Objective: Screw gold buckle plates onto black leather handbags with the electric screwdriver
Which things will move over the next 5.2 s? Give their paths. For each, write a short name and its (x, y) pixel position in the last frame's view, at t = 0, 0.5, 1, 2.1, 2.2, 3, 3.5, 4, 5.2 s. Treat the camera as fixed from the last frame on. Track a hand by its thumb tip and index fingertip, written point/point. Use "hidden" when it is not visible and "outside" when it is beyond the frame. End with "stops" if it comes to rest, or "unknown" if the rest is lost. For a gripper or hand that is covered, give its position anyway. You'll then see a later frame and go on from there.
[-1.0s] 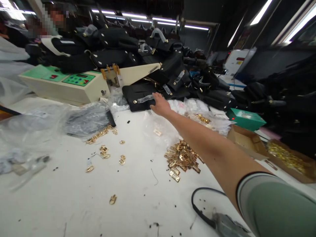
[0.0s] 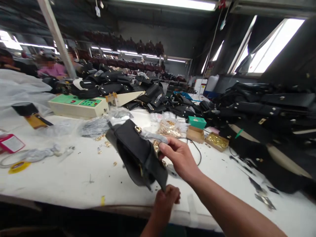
black leather handbag: (138, 155) outside outside outside outside outside (194, 233) (189, 222) outside
gold buckle frame: hidden hidden hidden hidden hidden hidden hidden (165, 145) (187, 194)

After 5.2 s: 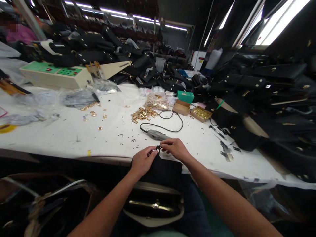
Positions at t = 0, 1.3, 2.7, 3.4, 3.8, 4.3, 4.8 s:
left hand: (156, 151)/(158, 149) (156, 149)/(158, 150) (155, 156)/(159, 155) (157, 155)/(158, 157) stops
right hand: (161, 145)/(159, 144) (159, 148)/(156, 148) (161, 149)/(158, 149) (162, 149)/(159, 149) (162, 153)/(159, 150) stops

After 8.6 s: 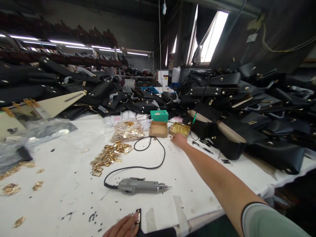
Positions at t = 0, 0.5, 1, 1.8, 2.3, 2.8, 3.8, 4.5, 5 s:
gold buckle back plate: (172, 138) (174, 143) (140, 225) (139, 223) stops
right hand: (173, 140)/(173, 140) (173, 145)/(173, 146) (140, 233)/(139, 219) (139, 216)/(138, 217) (141, 213)/(139, 219) (144, 211)/(141, 216) (143, 212)/(143, 215) (144, 212)/(142, 216) (143, 219)/(143, 214)

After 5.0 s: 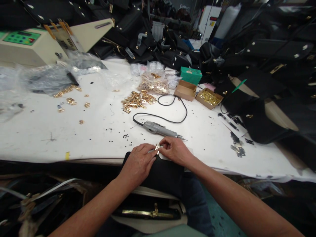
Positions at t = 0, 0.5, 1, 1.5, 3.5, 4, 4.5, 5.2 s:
black leather handbag: (153, 194) (154, 193) (154, 193) (154, 193) hidden hidden (163, 167) (157, 195)
gray electric screwdriver: (160, 130) (160, 130) (160, 130) (160, 130) (245, 103) (233, 103) (231, 103) (194, 123)
right hand: (159, 149)/(159, 147) (161, 153)/(159, 148) (159, 151)/(160, 148) (160, 149)/(159, 148) (237, 98)/(235, 104) (228, 99)/(226, 104) (224, 99)/(223, 104) (192, 115)/(187, 120)

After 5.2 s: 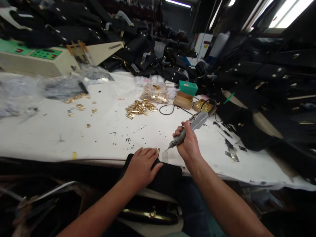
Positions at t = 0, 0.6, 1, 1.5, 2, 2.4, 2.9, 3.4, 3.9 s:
gray electric screwdriver: (190, 128) (179, 135) (179, 135) (178, 134) (180, 130) (171, 128) (164, 128) (163, 128) (173, 130)
right hand: (188, 121)/(184, 125) (175, 128)/(173, 131) (176, 129)/(172, 132) (174, 130)/(171, 134) (169, 126)/(171, 129) (159, 128)/(160, 129) (152, 133)/(155, 139) (151, 133)/(153, 135) (161, 131)/(161, 138)

